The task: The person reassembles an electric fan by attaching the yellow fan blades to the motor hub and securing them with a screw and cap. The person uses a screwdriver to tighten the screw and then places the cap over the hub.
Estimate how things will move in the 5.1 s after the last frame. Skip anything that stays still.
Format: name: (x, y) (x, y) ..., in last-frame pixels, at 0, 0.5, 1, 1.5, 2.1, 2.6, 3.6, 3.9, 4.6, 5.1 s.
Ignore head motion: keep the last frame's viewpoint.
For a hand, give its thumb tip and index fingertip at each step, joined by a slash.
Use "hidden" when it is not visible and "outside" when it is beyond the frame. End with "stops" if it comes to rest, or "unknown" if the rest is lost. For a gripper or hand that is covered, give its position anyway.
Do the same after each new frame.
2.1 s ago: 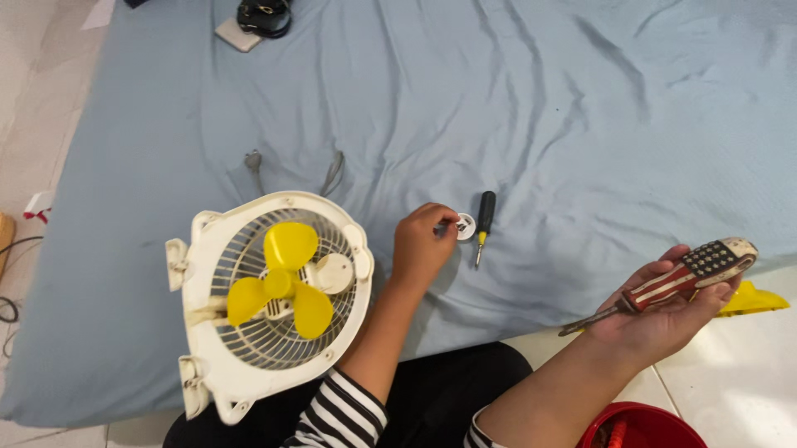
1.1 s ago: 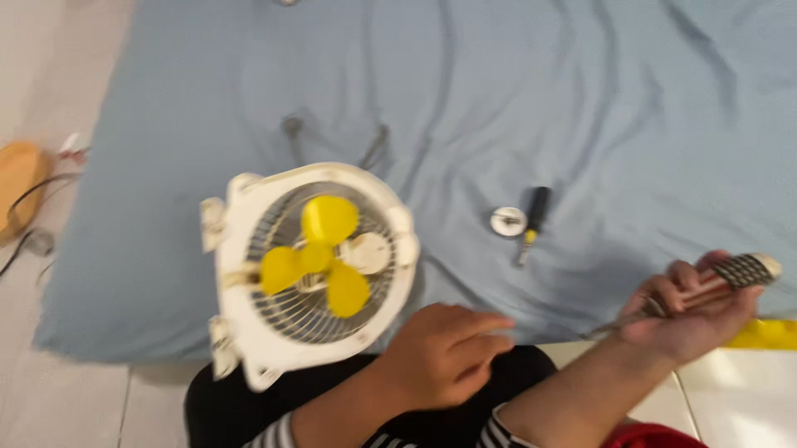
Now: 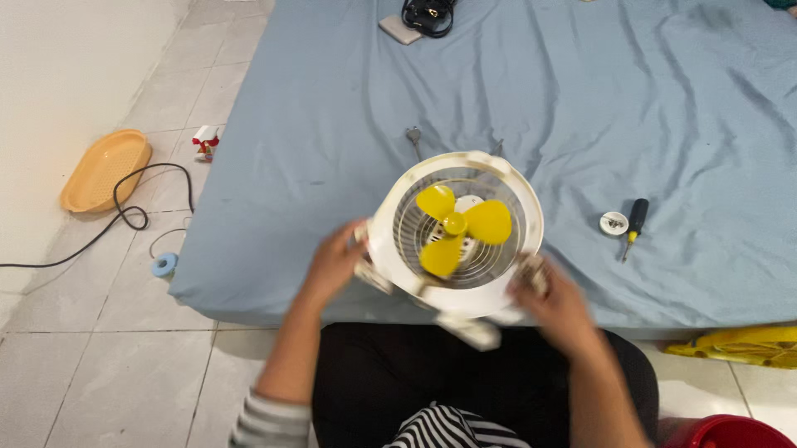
white fan with yellow blades: (455, 236) (439, 243) (436, 231) (436, 237) (440, 234) (440, 231) (437, 233) (436, 233) (445, 246) (446, 240)
American flag handle screwdriver: (532, 274) (469, 162) (618, 181) (525, 253) (484, 243) (465, 234) (447, 225) (447, 227) (449, 235) (461, 225)
left hand: (366, 243)/(368, 225) (519, 410)/(485, 310) (439, 302)/(437, 257) (428, 293)/(438, 247) (432, 286)/(438, 242) (431, 284)/(436, 239) (434, 291)/(437, 244) (444, 263)/(443, 213) (454, 259)/(460, 218) (462, 254)/(464, 224)
right hand: (511, 290)/(517, 260) (444, 179)/(435, 157) (589, 186)/(626, 150) (517, 279)/(563, 235) (479, 267)/(512, 227) (456, 260)/(481, 210) (437, 251)/(446, 213) (439, 250)/(447, 216) (457, 259)/(448, 230) (435, 238)/(474, 218)

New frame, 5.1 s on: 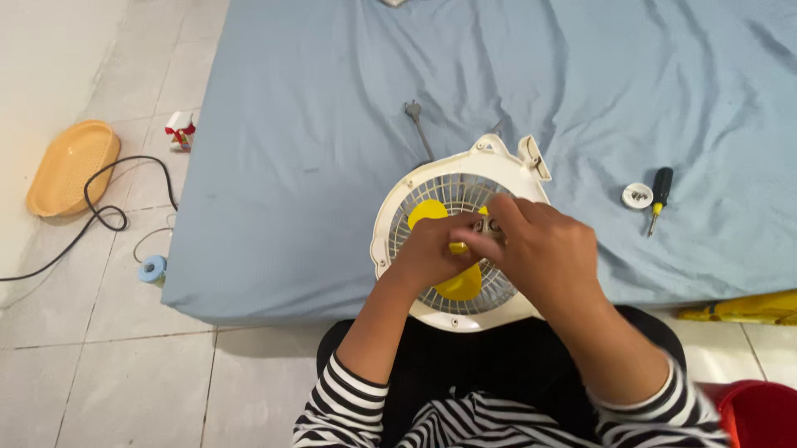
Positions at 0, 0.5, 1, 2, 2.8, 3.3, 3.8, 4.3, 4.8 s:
American flag handle screwdriver: (488, 228) (462, 241) hidden hidden (474, 228) (471, 225) (474, 236) (464, 233) (474, 228)
left hand: (484, 253)/(484, 220) (484, 247)/(473, 224) (501, 254)/(493, 214) (469, 261)/(468, 234) (482, 247)/(473, 218) (466, 247)/(460, 227) (472, 260)/(472, 237) (475, 258)/(467, 217) (479, 244)/(468, 223)
right hand: (461, 242)/(502, 220) (461, 251)/(461, 223) (503, 242)/(477, 243) (460, 252)/(472, 249) (450, 239)/(460, 218) (442, 240)/(463, 218) (466, 248)/(457, 235) (460, 246)/(463, 221) (453, 241)/(464, 223)

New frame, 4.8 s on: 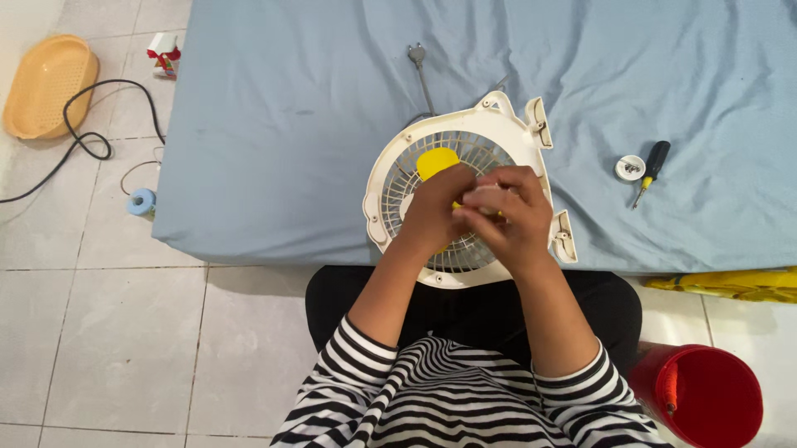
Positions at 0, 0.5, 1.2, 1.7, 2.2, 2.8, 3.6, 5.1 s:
American flag handle screwdriver: (481, 199) (483, 197) (487, 210) (484, 203) (488, 193) (492, 201) (492, 215) (483, 198)
left hand: (482, 215)/(473, 191) (480, 222)/(472, 192) (476, 232)/(484, 198) (485, 227)/(484, 188) (485, 222)/(472, 198) (491, 223)/(479, 195) (482, 235)/(492, 201) (476, 224)/(472, 192)
right hand: (458, 210)/(471, 193) (463, 208)/(478, 188) (482, 217)/(476, 203) (476, 215)/(491, 191) (475, 210)/(492, 197) (481, 213)/(502, 200) (485, 227)/(490, 203) (478, 213)/(485, 191)

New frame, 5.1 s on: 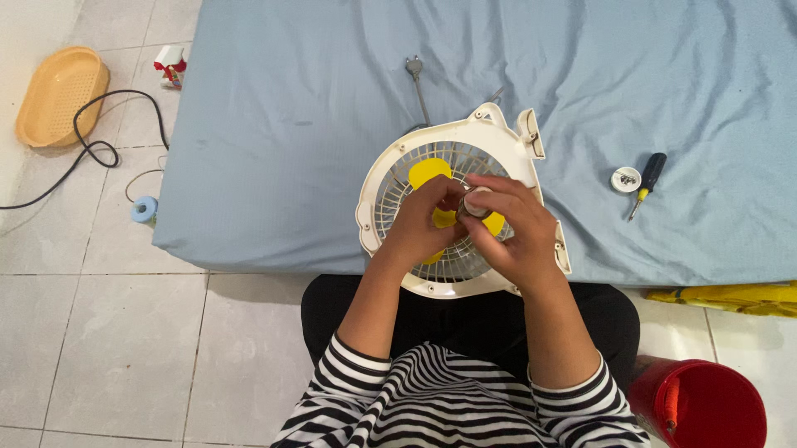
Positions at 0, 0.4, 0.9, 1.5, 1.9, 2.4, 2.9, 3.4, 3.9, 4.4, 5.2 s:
right hand: (469, 220)/(476, 198) (453, 222)/(476, 200) (457, 217)/(474, 189) (471, 218)/(477, 191) (463, 214)/(483, 188) (473, 214)/(486, 189) (474, 212)/(486, 188) (484, 215)/(497, 188) (482, 215)/(488, 184) stops

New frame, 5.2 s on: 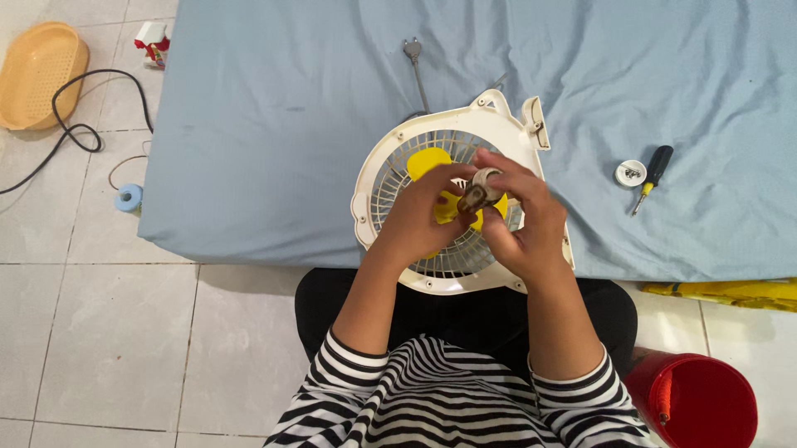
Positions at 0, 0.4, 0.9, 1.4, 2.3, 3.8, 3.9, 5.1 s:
left hand: (470, 219)/(466, 179) (469, 216)/(468, 186) (473, 215)/(470, 183) (477, 218)/(472, 185) (471, 223)/(469, 189) (466, 220)/(474, 187) (468, 221)/(473, 192) (468, 225)/(470, 200)
right hand: (485, 206)/(495, 178) (464, 206)/(495, 179) (467, 205)/(497, 180) (470, 208)/(501, 181) (457, 214)/(489, 180) (480, 212)/(498, 183) (477, 216)/(498, 186) (474, 210)/(481, 176)

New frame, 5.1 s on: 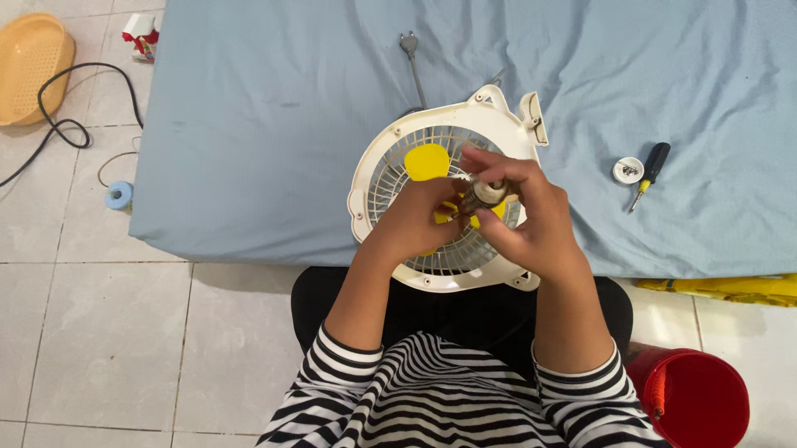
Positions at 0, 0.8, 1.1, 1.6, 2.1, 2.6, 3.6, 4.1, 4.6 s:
American flag handle screwdriver: (481, 195) (482, 199) (483, 199) (478, 195) (482, 192) (485, 191) (621, 233) (784, 181) (710, 145)
left hand: (469, 223)/(470, 197) (472, 221)/(473, 193) (471, 221)/(472, 194) (464, 223)/(469, 195) (467, 220)/(464, 187) (468, 216)/(467, 188) (529, 278)/(519, 290) (476, 327)/(475, 328) (447, 245)/(441, 233)
right hand: (476, 209)/(484, 175) (465, 205)/(471, 176) (465, 206)/(470, 177) (474, 216)/(481, 181) (469, 205)/(483, 167) (473, 204)/(487, 165) (691, 226)/(690, 200) outside (660, 154)/(680, 156)

